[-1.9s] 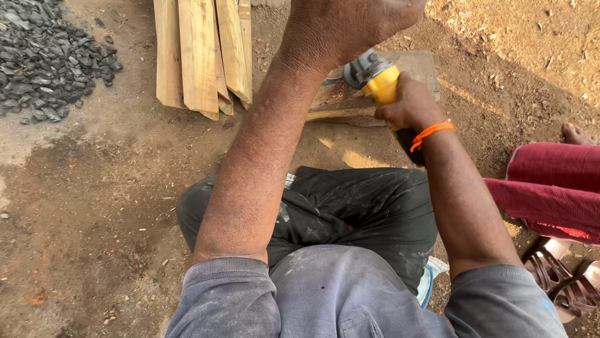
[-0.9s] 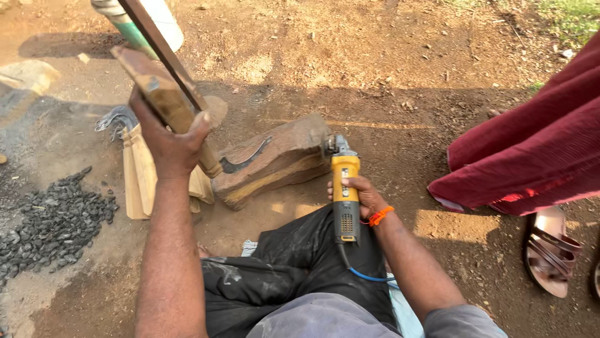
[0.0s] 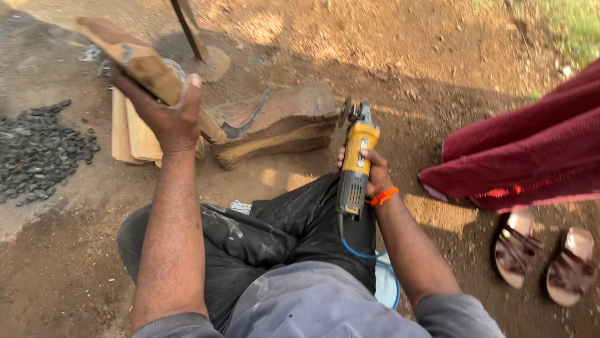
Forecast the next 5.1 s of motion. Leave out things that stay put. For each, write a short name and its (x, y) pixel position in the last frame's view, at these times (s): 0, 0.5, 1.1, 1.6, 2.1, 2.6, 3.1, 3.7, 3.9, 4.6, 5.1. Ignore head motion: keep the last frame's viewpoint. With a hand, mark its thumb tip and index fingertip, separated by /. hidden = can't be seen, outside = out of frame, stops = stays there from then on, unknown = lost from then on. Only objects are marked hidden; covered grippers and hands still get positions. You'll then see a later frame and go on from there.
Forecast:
yellow and black angle grinder: (359, 155) (363, 161) (363, 153) (334, 165) (297, 174) (301, 181) (296, 174) (303, 177) (295, 170) (298, 172) (305, 188)
curved blade with wooden base: (173, 94) (149, 149) (149, 207) (235, 214) (250, 218) (244, 223) (243, 223) (239, 223) (238, 221) (232, 226) (227, 225)
left hand: (191, 85)/(116, 69) (170, 138)/(90, 126) (181, 219)/(85, 209) (276, 236)/(246, 234) (282, 238)/(272, 242) (275, 240)/(263, 244) (275, 242)/(261, 247) (271, 235)/(254, 244) (272, 239)/(255, 245) (269, 241)/(243, 243) (263, 241)/(231, 239)
right hand: (362, 152)/(345, 146) (366, 153)/(353, 148) (364, 153)/(353, 148) (331, 168)/(322, 156) (293, 175)/(285, 170) (298, 184)/(288, 178) (291, 177)/(286, 166) (299, 182)/(293, 172) (289, 175)/(286, 163) (292, 175)/(287, 165) (303, 190)/(294, 183)

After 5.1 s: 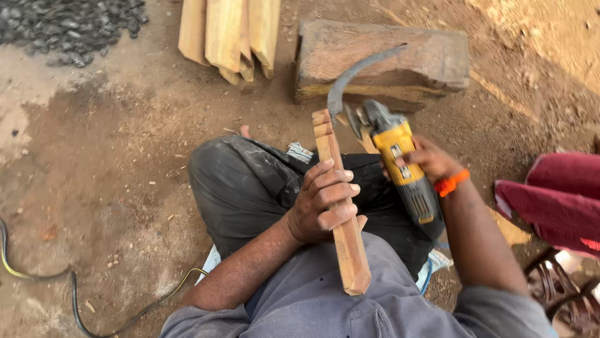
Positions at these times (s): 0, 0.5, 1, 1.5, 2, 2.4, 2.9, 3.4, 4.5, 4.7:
yellow and black angle grinder: (398, 158) (412, 160) (409, 159) (414, 161) (416, 167) (426, 154) (418, 169) (423, 160) (424, 162) (430, 158)
curved blade with wooden base: (337, 186) (302, 171) (234, 105) (237, 109) (295, 115) (238, 91) (227, 69) (341, 179) (276, 126) (240, 41)
left hand: (369, 215)/(349, 209) (337, 191)/(271, 161) (206, 103)/(170, 86) (233, 109)/(227, 90) (333, 127)/(262, 77) (225, 76)/(182, 65) (216, 53)/(191, 50) (377, 192)/(326, 162) (304, 113)/(244, 61) (203, 16)/(161, 12)
right hand: (399, 161)/(384, 147) (412, 160)/(396, 146) (408, 161)/(393, 147) (415, 166)/(399, 152) (417, 165)/(404, 151) (428, 154)/(411, 139) (419, 172)/(404, 158) (426, 163)/(409, 147) (425, 164)/(410, 148) (425, 161)/(418, 141)

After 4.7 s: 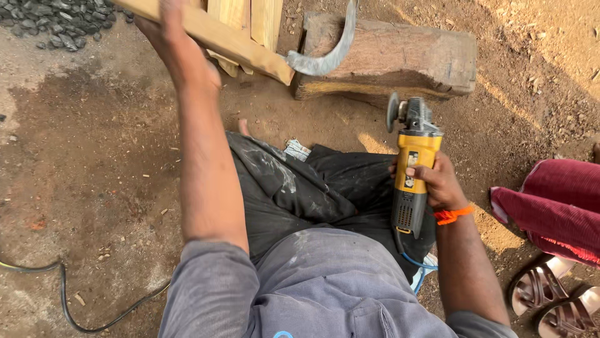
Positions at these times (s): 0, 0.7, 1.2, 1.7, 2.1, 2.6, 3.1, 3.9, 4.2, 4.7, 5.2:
yellow and black angle grinder: (414, 166) (416, 101) (476, 146) (453, 146) (456, 154) (456, 154) (451, 155) (442, 158) (445, 153) (452, 151) (449, 139)
curved blade with wooden base: (220, 38) (205, 33) (310, 142) (306, 155) (328, 166) (328, 166) (328, 166) (328, 166) (328, 166) (288, 151) (307, 153)
left hand: (179, 9)/outside outside (346, 139)/(325, 93) (291, 168)/(316, 155) (285, 164)/(310, 88) (389, 196)/(474, 96) (428, 201)/(500, 86) (495, 192)/(530, 75) (304, 66)/(283, 40) (293, 90)/(298, 94) (322, 100)/(318, 95)
right hand: (409, 170)/(403, 148) (400, 115)/(417, 77) (461, 150)/(473, 121) (463, 143)/(448, 125) (468, 154)/(450, 135) (464, 152)/(450, 134) (460, 152)/(444, 135) (451, 154)/(436, 137) (453, 153)/(437, 135) (458, 154)/(439, 132) (441, 139)/(448, 120)

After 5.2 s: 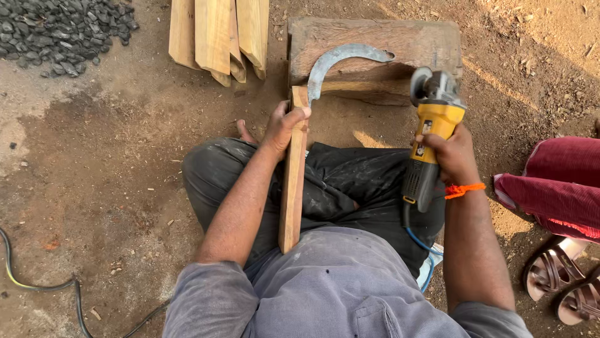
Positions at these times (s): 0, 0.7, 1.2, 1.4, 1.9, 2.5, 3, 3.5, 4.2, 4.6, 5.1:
yellow and black angle grinder: (432, 136) (424, 87) (463, 82) (459, 78) (418, 66) (425, 60) (407, 56) (416, 58) (400, 59) stops
curved blade with wooden base: (295, 161) (300, 161) (327, 137) (323, 151) (325, 155) (327, 153) (326, 152) (329, 155) (328, 155) (328, 155) (312, 156)
left hand: (305, 110)/(302, 106) (312, 114)/(307, 106) (334, 78)/(326, 72) (329, 101)/(319, 90) (334, 106)/(326, 96) (335, 107)/(321, 94) (335, 108)/(321, 95) (336, 108)/(321, 95) (336, 109)/(320, 96) (334, 109)/(322, 96) (323, 109)/(316, 96)
right hand: (423, 137)/(429, 118) (407, 106)/(437, 79) (441, 97)/(470, 69) (436, 95)/(464, 65) (404, 83)/(430, 60) (400, 76)/(429, 53) (399, 80)/(426, 54) (396, 76)/(418, 53) (389, 77)/(411, 50) (387, 79)/(412, 47) (386, 82)/(406, 51)

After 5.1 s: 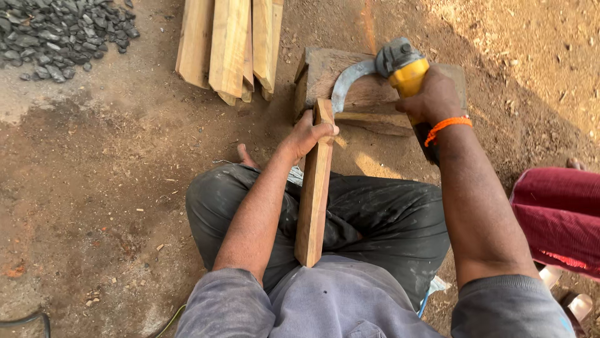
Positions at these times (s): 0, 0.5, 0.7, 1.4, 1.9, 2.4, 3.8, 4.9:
yellow and black angle grinder: (412, 86) (397, 89) (406, 81) (394, 95) (390, 100) (389, 113) (388, 97) (374, 92)
right hand: (396, 108)/(416, 80) (389, 108)/(408, 77) (390, 104)/(410, 73) (384, 116)/(400, 85) (380, 124)/(389, 91) (383, 139)/(399, 106) (381, 125)/(398, 95) (373, 117)/(388, 86)

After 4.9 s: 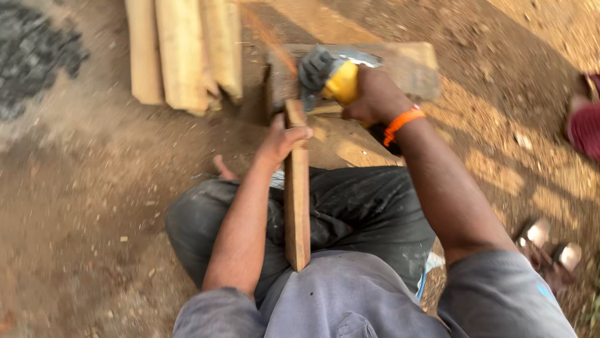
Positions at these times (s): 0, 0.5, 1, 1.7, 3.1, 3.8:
yellow and black angle grinder: (347, 88) (329, 78) (325, 88) (355, 67) (421, 83) (408, 88)
curved blade with wooden base: (297, 177) (287, 175) (284, 178) (301, 169) stops
left hand: (309, 130)/(305, 116) (299, 131)/(293, 120) (300, 135)/(293, 125) (314, 128)/(308, 115) stops
right hand: (349, 114)/(360, 81) (337, 105)/(343, 84) (333, 110)/(342, 87) (354, 92)/(365, 64) (408, 98)/(424, 77) (397, 108)/(418, 83)

